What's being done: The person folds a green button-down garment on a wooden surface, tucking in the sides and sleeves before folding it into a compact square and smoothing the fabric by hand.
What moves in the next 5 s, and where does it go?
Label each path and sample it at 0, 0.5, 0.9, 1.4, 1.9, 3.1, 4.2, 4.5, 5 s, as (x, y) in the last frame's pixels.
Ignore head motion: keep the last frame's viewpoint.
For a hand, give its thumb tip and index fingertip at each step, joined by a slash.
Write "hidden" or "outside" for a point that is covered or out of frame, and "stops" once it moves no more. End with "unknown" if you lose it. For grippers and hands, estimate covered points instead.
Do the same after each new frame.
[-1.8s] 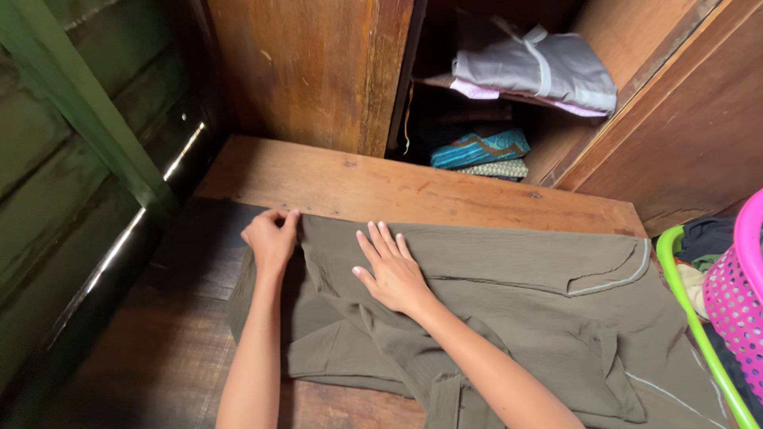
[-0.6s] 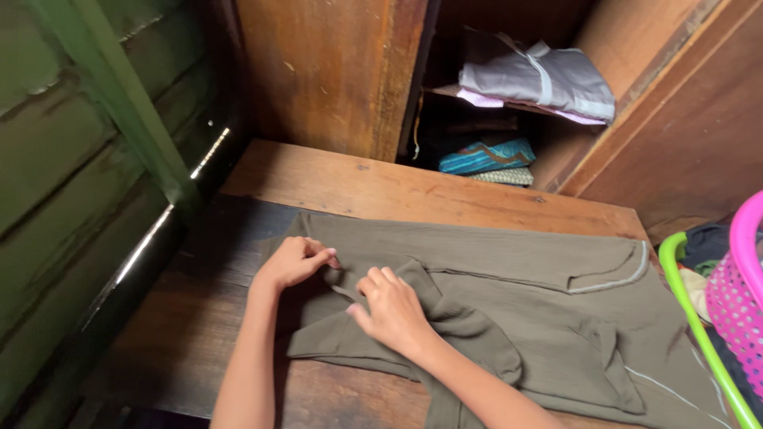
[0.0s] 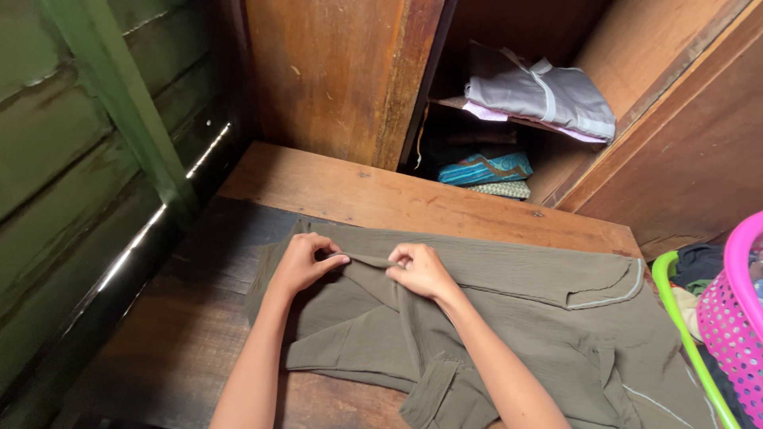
olive green button-down garment: (477, 331) (472, 326) (475, 323) (471, 324) (468, 327) (461, 325) (462, 338) stops
left hand: (346, 261)/(336, 253) (342, 242)/(333, 232) (382, 249)/(373, 243) (395, 279)/(381, 233) (396, 280)/(381, 234) (422, 267)/(427, 246) (455, 294)/(438, 248) (475, 298)/(477, 266) (489, 326)/(482, 267)
right hand: (391, 272)/(394, 264) (386, 255)/(400, 248) (396, 247)/(402, 256) (397, 250)/(404, 259) (421, 259)/(422, 254) (427, 258)/(429, 254) (521, 279)/(508, 278) (521, 285)/(511, 281) (545, 273)/(541, 274)

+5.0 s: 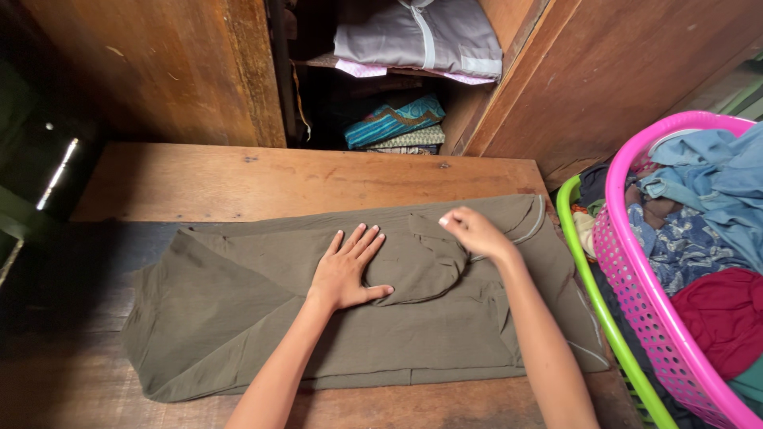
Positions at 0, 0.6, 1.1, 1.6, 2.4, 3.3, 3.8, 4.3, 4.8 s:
olive green button-down garment: (370, 303) (373, 309) (373, 301) (364, 303) (362, 299) (362, 289) (375, 273) (382, 267) (372, 272)
left hand: (391, 292)/(379, 233) (404, 293)/(388, 237) (348, 309)/(356, 262) (304, 286)/(304, 275) (299, 277)/(261, 226) (472, 287)/(485, 249) (505, 320)/(515, 307) (516, 287)/(536, 258) (502, 213)/(517, 186)
right hand: (445, 224)/(444, 225) (483, 248)/(491, 227) (487, 252)/(488, 234) (353, 293)/(351, 288) (323, 292)/(324, 247) (536, 293)/(529, 273) (563, 333)/(576, 333) (591, 308)/(603, 298) (573, 336)/(590, 334)

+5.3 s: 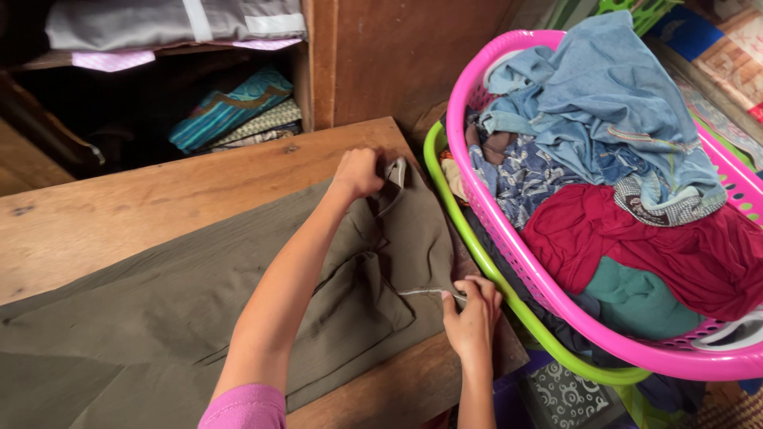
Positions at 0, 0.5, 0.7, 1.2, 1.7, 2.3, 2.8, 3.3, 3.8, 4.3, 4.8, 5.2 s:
olive green button-down garment: (215, 312) (164, 357) (144, 359) (123, 372) (121, 380) (124, 374) (123, 378) (113, 387) (128, 375) (115, 376) (102, 382) (92, 392)
left hand: (380, 179)/(385, 163) (286, 175)/(291, 159) (184, 208)/(200, 192) (126, 239)/(134, 239) (163, 319)/(148, 274) (143, 322)/(145, 316) (143, 318)/(137, 322) (140, 363)/(139, 354) (140, 321)/(123, 311) (179, 376)/(161, 402) (175, 403)/(136, 324) outside/(183, 386)
right hand: (445, 295)/(459, 283) (332, 326)/(342, 306) (241, 391)/(242, 370) outside (256, 337)/(216, 335) (187, 270)/(197, 252) (184, 284)/(192, 271) (226, 271)/(211, 273) (225, 304)/(215, 285) outside/(189, 414) (218, 399)/(216, 391) (205, 420)/(210, 391)

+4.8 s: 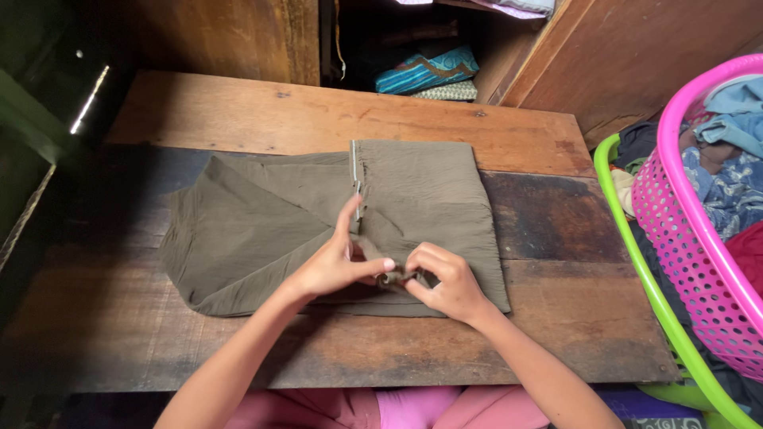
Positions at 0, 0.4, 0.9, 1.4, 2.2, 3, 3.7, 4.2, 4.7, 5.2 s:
left hand: (387, 265)/(358, 199) (385, 285)/(403, 252) (385, 291)/(392, 259) (373, 304)/(375, 296) (366, 312)/(375, 299) (416, 293)/(417, 272) (435, 263)/(417, 209) (407, 220)/(400, 217) (414, 221)/(409, 218) (406, 235)/(393, 233)
right hand: (410, 280)/(415, 271) (401, 290)/(416, 267) (440, 279)/(431, 272) (471, 300)/(462, 282) (483, 310)/(490, 304) (473, 274)/(473, 263) (444, 236)/(453, 194) (471, 215)/(466, 204) (477, 232)/(473, 216) (488, 220)/(477, 197)

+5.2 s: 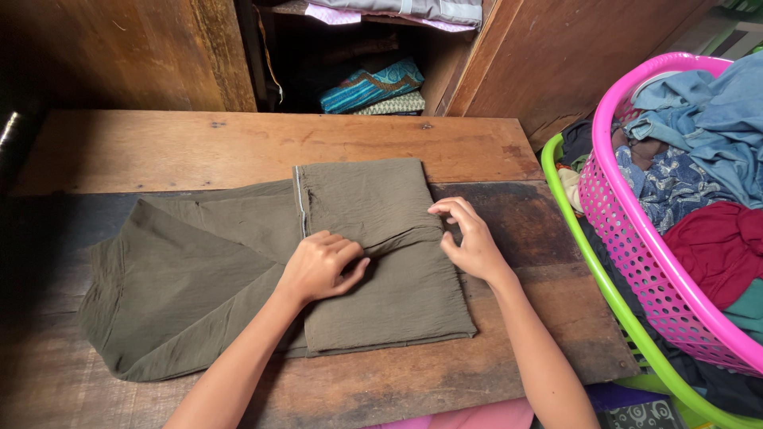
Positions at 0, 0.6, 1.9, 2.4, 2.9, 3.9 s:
left hand: (363, 259)/(350, 259) (350, 257)/(343, 250) (309, 165)/(288, 133) (314, 169)/(310, 161) (304, 154)/(304, 178) (341, 163)/(338, 155)
right hand: (445, 234)/(432, 213) (389, 225)/(391, 221) (371, 166)/(365, 160) (381, 168)/(375, 159) (385, 160)/(385, 163) (376, 182)/(375, 171)

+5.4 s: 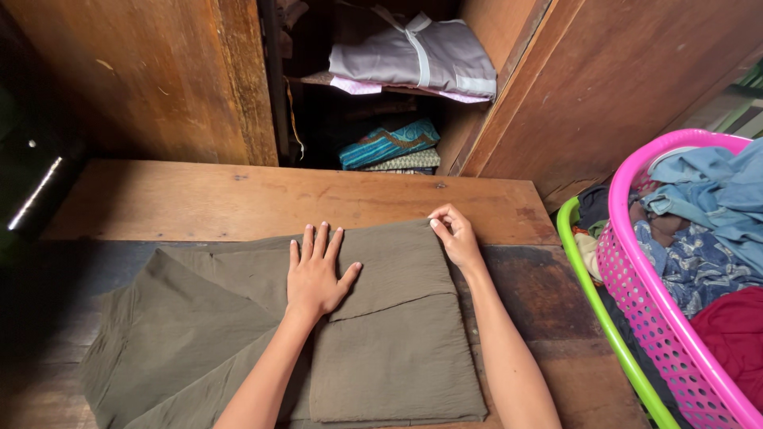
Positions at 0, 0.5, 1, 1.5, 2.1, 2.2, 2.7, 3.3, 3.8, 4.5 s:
left hand: (358, 264)/(337, 227) (359, 266)/(339, 226) (385, 269)/(364, 231) (364, 265)/(330, 225) (384, 327)/(365, 277) (383, 344)/(378, 289) (345, 412)/(350, 386) (323, 408)/(333, 409) (413, 401)/(385, 319) (396, 384)/(363, 315)
right hand: (431, 221)/(430, 220) (425, 220)/(427, 207) (384, 250)/(399, 217) (400, 290)/(421, 252) (406, 320)/(419, 277) (409, 321)/(420, 278) (387, 360)/(379, 307) (368, 418)/(356, 340) (385, 412)/(370, 345) (400, 341)/(420, 291)

